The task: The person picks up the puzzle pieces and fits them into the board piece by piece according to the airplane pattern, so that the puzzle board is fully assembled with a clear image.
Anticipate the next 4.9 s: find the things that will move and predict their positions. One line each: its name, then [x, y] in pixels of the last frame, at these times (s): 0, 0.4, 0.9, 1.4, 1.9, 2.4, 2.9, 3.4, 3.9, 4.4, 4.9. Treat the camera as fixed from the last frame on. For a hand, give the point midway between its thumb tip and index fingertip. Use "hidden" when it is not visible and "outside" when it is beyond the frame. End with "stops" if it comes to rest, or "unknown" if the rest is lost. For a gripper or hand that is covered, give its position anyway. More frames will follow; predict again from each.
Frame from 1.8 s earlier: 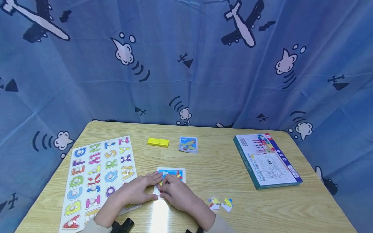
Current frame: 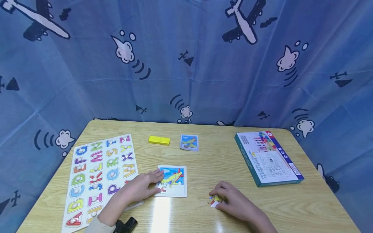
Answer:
yellow and red puzzle piece: [214, 201] [211, 200] [196, 194] [176, 189] [169, 189] stops
yellow and blue puzzle piece: [229, 202] [229, 202] [229, 202] [229, 202] [229, 202] [229, 202] [229, 202] [229, 202] [229, 202] [226, 202] [204, 192]
right hand: [217, 200] [215, 200] [199, 194] [181, 190] [175, 189] [175, 189] [195, 188] [224, 196] [230, 201] [228, 200] [207, 191]

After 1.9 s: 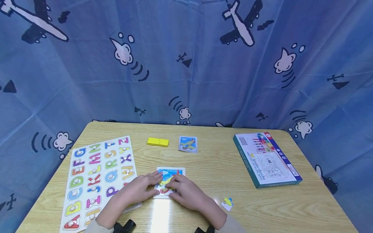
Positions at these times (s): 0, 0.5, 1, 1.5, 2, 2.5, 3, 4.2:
yellow and blue puzzle piece: [227, 204] [227, 204] [227, 204] [227, 204] [227, 203] [224, 203] [202, 194] hidden
right hand: [173, 190] [173, 191] [194, 190] [222, 197] [229, 202] [226, 202] [206, 193] unknown

